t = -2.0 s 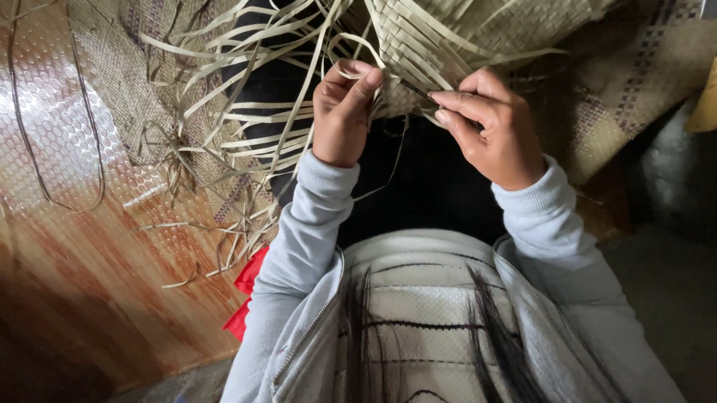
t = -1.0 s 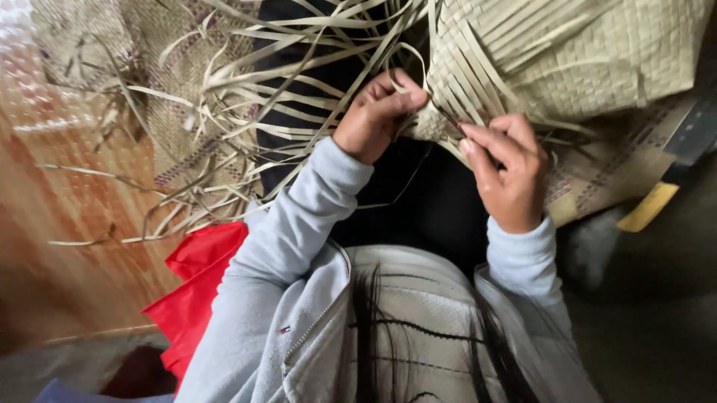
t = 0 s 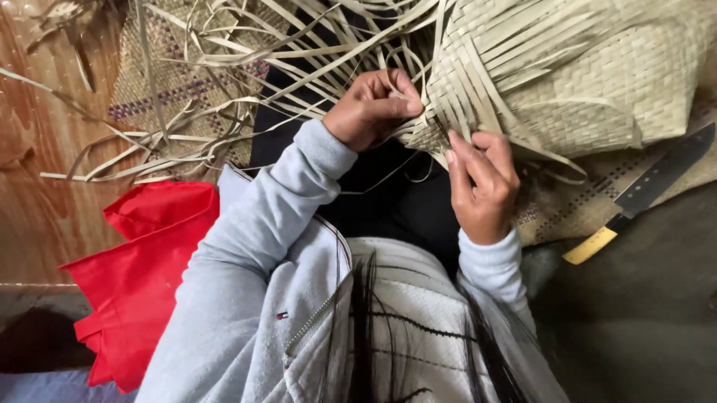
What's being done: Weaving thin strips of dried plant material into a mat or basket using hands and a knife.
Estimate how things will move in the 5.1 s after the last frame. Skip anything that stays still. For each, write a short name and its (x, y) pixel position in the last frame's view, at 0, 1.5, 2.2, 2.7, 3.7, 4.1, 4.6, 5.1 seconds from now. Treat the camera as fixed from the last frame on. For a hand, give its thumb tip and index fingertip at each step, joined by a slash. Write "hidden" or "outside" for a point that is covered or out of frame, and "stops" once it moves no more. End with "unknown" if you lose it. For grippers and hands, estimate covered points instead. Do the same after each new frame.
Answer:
pale woven basket with loose strips: (549, 76) (541, 74) (541, 72) (543, 71) (564, 68) (562, 68) (563, 74) (568, 75)
small dark-handled weaving awl: (447, 139) hidden (460, 134) (510, 172) (497, 159) (503, 192) (510, 216) (497, 190)
left hand: (413, 108)/(414, 107) (426, 103)/(421, 95) (431, 96)/(432, 84) (432, 95)/(432, 81) (457, 134)/(432, 92) (451, 113)/(422, 73) (451, 111)/(426, 78) (452, 142)/(460, 69)
right hand: (451, 152)/(450, 134) (459, 151)/(442, 123) (449, 141)/(454, 115) (479, 144)/(498, 153) (457, 146)/(468, 149) (469, 176)/(478, 180) (479, 208)/(485, 208) (474, 174)/(488, 158)

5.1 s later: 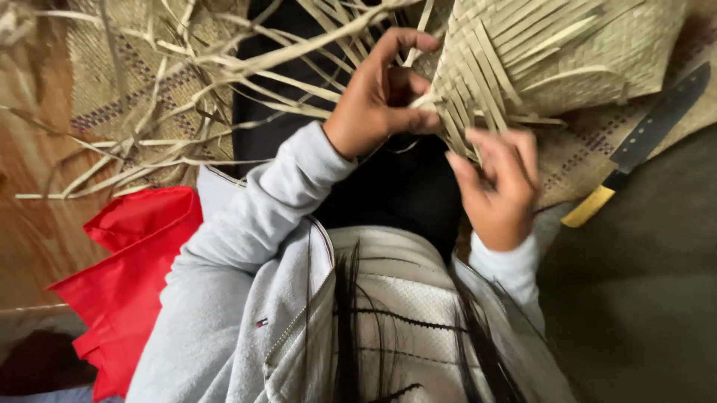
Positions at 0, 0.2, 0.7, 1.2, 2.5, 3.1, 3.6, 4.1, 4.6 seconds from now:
pale woven basket with loose strips: (543, 43) (545, 47) (553, 53) (526, 40) (545, 45) (535, 41) stops
small dark-handled weaving awl: (481, 172) (472, 159) (473, 162) (504, 164) hidden hidden hidden hidden hidden
left hand: (430, 126)/(430, 48) (437, 130)/(431, 57) (436, 118)/(431, 68) (403, 64)/(408, 39) (410, 97)/(426, 77) (414, 96)/(422, 71) (414, 85)/(418, 74) (411, 97)/(422, 73) (410, 98)/(419, 76)
right hand: (456, 157)/(468, 139) (441, 136)/(462, 136) (449, 143)/(458, 154) (471, 145)/(476, 148) (453, 141)/(439, 102) (457, 131)/(438, 95) (451, 117)/(436, 93) (445, 114)/(433, 88) (453, 122)/(433, 94)

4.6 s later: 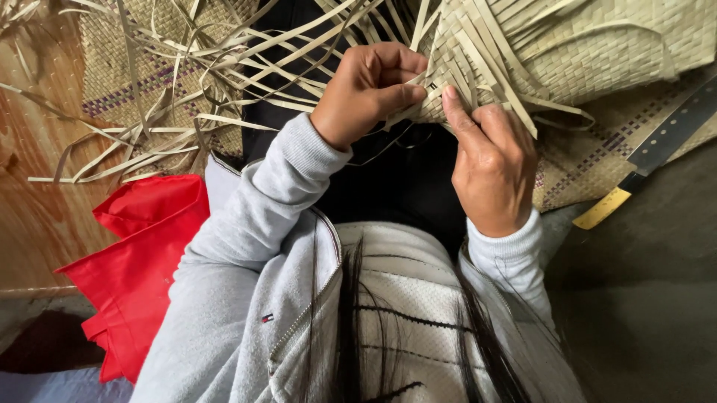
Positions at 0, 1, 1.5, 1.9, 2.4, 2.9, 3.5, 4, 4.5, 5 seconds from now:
pale woven basket with loose strips: (555, 36) (555, 28) (547, 18) (550, 12) (561, 19) (590, 12) (592, 16) (588, 12) (562, 19) (576, 21)
small dark-handled weaving awl: hidden hidden hidden hidden (442, 84) hidden hidden (477, 119) stops
left hand: (420, 95)/(429, 72) (422, 87)/(424, 86) (414, 80)/(406, 97) (416, 83)/(400, 103) (402, 93)/(415, 57) (318, 294)/(349, 302) (474, 230)/(463, 221) (472, 279)/(476, 275) (460, 162)/(450, 146) (412, 81)/(417, 75)
right hand: (464, 120)/(444, 91) (456, 114)/(452, 99) (446, 125)/(441, 111) (440, 122)/(438, 112) (448, 112)/(443, 89) (450, 97)/(444, 75) (465, 119)/(463, 102) (418, 177)/(410, 158) (464, 170)/(452, 170) (440, 63)/(433, 47)

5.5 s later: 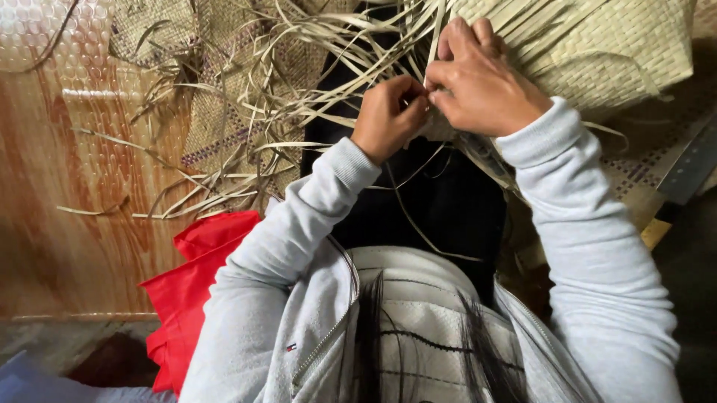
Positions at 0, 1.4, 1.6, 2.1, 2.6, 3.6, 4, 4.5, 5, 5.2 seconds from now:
pale woven basket with loose strips: (560, 47) (554, 48) (561, 46) (576, 49) (570, 39) (563, 38) (572, 39) (554, 44) (545, 56) (547, 52)
left hand: (425, 104)/(424, 103) (469, 241)/(468, 236) (515, 258)/(515, 219) (439, 119)/(455, 91) (427, 99)/(426, 98) (408, 103)/(401, 89) (379, 126)/(371, 110) (437, 142)/(430, 116) (513, 164)/(500, 160) (513, 161)/(497, 158)
right hand: (435, 87)/(441, 87) (432, 176)/(433, 184) (467, 178)/(454, 184) (482, 189)/(467, 188) (444, 99)/(437, 76) (438, 87)/(429, 93) (434, 89)/(431, 74) (503, 178)/(497, 184) (512, 180)/(502, 186) (575, 158)/(566, 170)

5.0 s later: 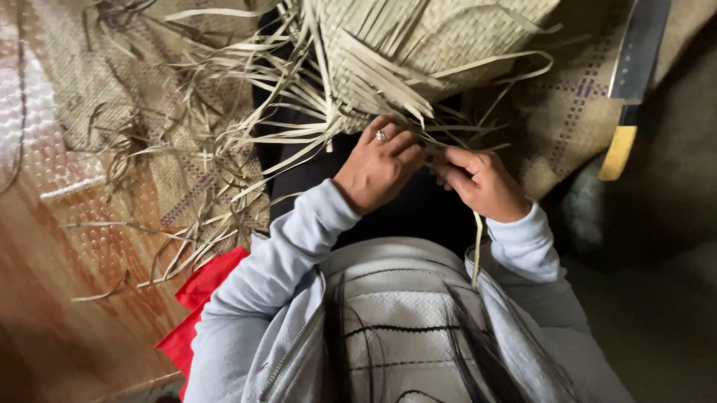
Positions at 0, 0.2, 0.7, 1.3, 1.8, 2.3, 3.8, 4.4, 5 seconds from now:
pale woven basket with loose strips: (426, 39) (424, 36) (418, 36) (408, 60) (403, 69) (408, 74) (435, 39) (422, 31) (422, 34)
kitchen knife with yellow handle: (633, 76) (633, 76) (638, 53) (587, 100) (435, 148) (427, 161) (644, 68) stops
left hand: (428, 157)/(419, 153) (429, 152)/(417, 151) (414, 161)/(417, 146) (416, 167)/(418, 160) (420, 172)/(407, 168) (407, 175)/(405, 177) (344, 121)/(336, 121) (332, 113)/(341, 108) (334, 121)/(338, 114)
right hand: (442, 165)/(434, 175) (491, 129)/(487, 143) (645, 64)/(662, 48) (545, 124)/(544, 130) (424, 177)/(433, 179) (428, 181)/(442, 192) (536, 89)/(541, 85) (381, 139)/(379, 132) (380, 143)/(378, 139)

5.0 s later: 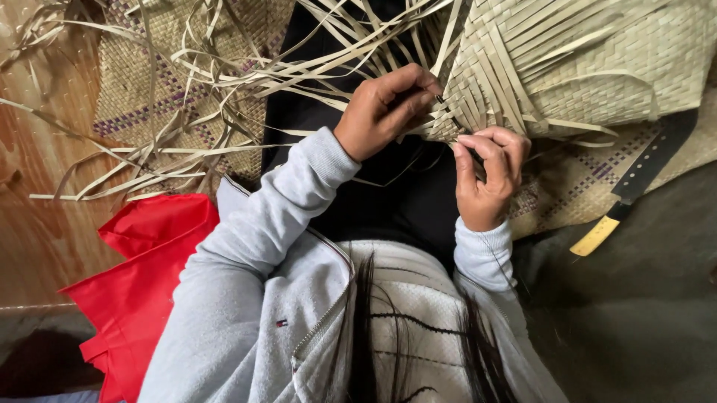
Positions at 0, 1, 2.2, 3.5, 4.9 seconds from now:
pale woven basket with loose strips: (571, 62) (569, 66) (582, 66) (590, 29) (595, 30)
left hand: (427, 100)/(436, 96) (432, 110)/(429, 105) (447, 114)/(450, 103) (458, 122)/(441, 125) (437, 102)/(443, 88)
right hand: (455, 143)/(460, 139) (453, 144)/(469, 138) (465, 143)/(471, 129) (493, 152)/(477, 124) (466, 143)/(482, 126)

